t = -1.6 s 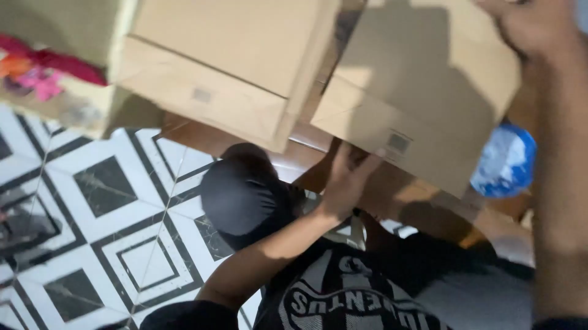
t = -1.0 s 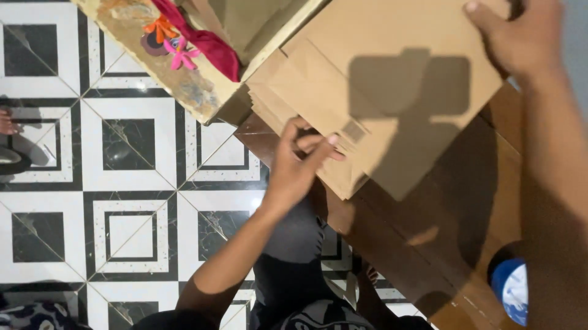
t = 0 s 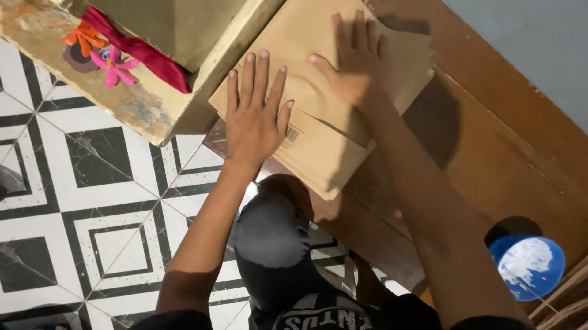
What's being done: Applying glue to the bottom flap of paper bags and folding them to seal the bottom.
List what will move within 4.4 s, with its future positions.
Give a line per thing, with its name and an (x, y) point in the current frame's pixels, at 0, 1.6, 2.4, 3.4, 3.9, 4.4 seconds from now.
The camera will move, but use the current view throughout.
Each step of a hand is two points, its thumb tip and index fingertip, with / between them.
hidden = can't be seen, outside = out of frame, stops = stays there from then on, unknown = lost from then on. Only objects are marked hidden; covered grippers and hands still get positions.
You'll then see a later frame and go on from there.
brown paper bag: (323, 84) (303, 10) stops
brown paper bag: hidden (512, 145) outside (490, 170) (478, 164) (482, 181)
blue bowl of glue: (526, 267) (526, 267) (526, 267) (583, 270) (576, 261) (569, 257)
left hand: (292, 99)/(283, 63) (456, 95)/(475, 55) (583, 150)/outside (411, 178)/(435, 173) (396, 168)/(419, 161) (391, 182)/(423, 180)
right hand: (314, 60)/(339, 14) (554, 184)/outside outside (567, 251)/(565, 238) (568, 255)/(567, 245) (573, 260)/(574, 251)

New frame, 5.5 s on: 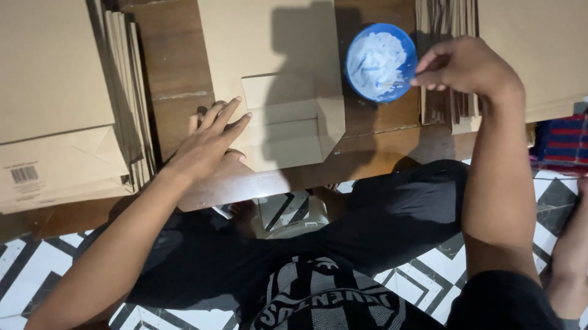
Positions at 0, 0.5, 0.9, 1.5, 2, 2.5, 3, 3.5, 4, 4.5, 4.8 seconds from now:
brown paper bag: (273, 78) (274, 78) (276, 80) (279, 81) (280, 83) (266, 87) stops
thin wooden glue stick: (404, 83) (372, 65) (383, 64) (363, 62) (367, 63) (374, 60) (315, 98) (310, 89) (312, 95) (310, 106) (312, 90)
left hand: (240, 157)/(248, 114) (245, 162)/(253, 114) (248, 162)/(254, 115) (249, 162)/(258, 115) (250, 165)/(258, 117) (224, 161)/(244, 113) (220, 164)/(244, 121) (223, 169)/(243, 121) stops
right hand: (415, 85)/(422, 74) (381, 73)/(380, 60) (395, 55)/(399, 48) (380, 58)/(384, 57) (396, 43)/(395, 42) (404, 36)/(408, 34) (332, 83)/(341, 83) (328, 79)/(333, 77) (326, 81)/(333, 80) (324, 94)/(329, 93) (323, 82)/(330, 79)

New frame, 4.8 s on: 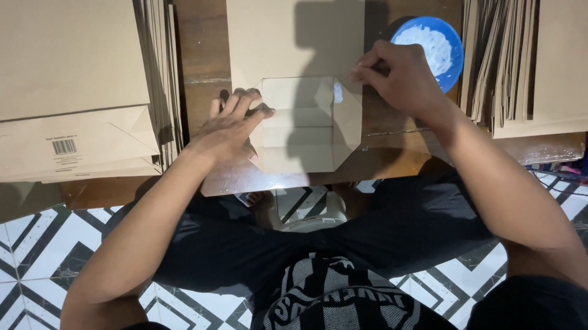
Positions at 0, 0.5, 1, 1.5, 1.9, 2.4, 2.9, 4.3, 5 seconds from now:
thin wooden glue stick: (349, 79) (348, 96) (353, 95) (356, 97) (349, 77) (353, 76) (356, 98) (352, 84) (345, 92)
right hand: (357, 74)/(364, 70) (354, 89)/(358, 87) (361, 88)/(368, 84) (364, 88)/(366, 84) (357, 77)/(364, 75) (362, 80)/(368, 76) (362, 93)/(366, 88) (357, 81)/(363, 78) (352, 87)/(357, 82)

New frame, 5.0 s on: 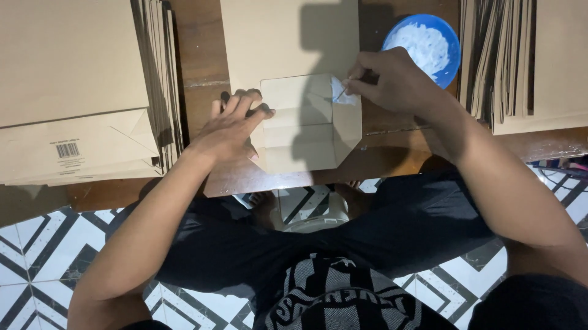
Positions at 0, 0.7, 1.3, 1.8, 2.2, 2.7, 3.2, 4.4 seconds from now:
brown paper bag: (293, 78) (293, 79) (292, 79) (292, 78) (294, 79) (301, 79) (306, 76) (308, 77)
thin wooden glue stick: (343, 91) (357, 92) (362, 94) (367, 90) (354, 83) (428, 53) (408, 55) (394, 54)
left hand: (251, 161)/(271, 110) (251, 160)/(271, 110) (251, 162)/(270, 110) (250, 160)/(270, 111) (252, 161)/(271, 111) (255, 151)/(278, 111) (260, 153)/(280, 112) (261, 156)/(282, 114)
right hand: (349, 86)/(355, 81) (366, 85)/(369, 80) (369, 88)/(373, 83) (373, 85)/(374, 78) (362, 78)/(365, 72) (443, 39)/(452, 42) (419, 41)/(428, 44) (418, 35)/(425, 39)

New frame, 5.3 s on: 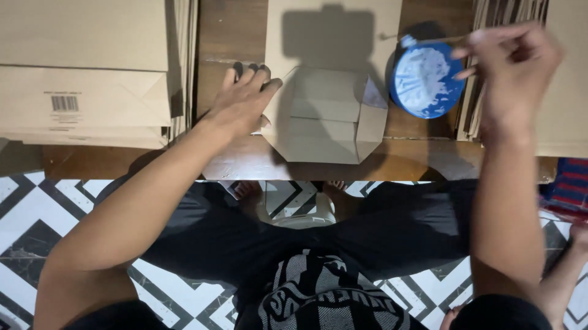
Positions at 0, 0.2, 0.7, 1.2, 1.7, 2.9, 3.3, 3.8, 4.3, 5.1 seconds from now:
thin wooden glue stick: (439, 39) (346, 79) (294, 99) (289, 103) (290, 100) (297, 88) (292, 100) (292, 110) (297, 101) (306, 92)
left hand: (265, 122)/(278, 82) (261, 126)/(268, 85) (263, 132)/(266, 75) (263, 139)/(269, 78) stops
right hand: (476, 37)/(483, 41) (373, 75)/(378, 75) (307, 108)/(313, 105) (303, 117)/(306, 115) (304, 111)/(308, 113) (310, 100)/(318, 103) (308, 110)/(313, 110) (306, 121)/(309, 118) (311, 113)/(316, 113) (318, 107)/(323, 112)

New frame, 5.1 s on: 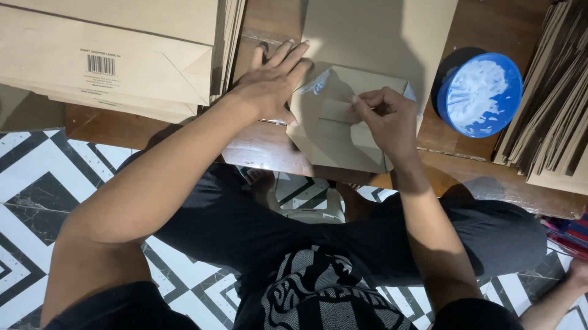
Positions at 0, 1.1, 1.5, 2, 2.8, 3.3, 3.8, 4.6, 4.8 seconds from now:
thin wooden glue stick: (345, 85) (313, 102) (329, 100) (324, 98) (345, 82) (341, 94) (338, 92) (325, 97) (321, 95)
right hand: (355, 103)/(360, 109) (329, 122)/(325, 110) (347, 117)/(343, 109) (343, 118)/(338, 107) (361, 101)/(358, 91) (360, 109)/(356, 100) (357, 108)/(354, 99) (339, 113)/(337, 104) (338, 114)/(336, 106)

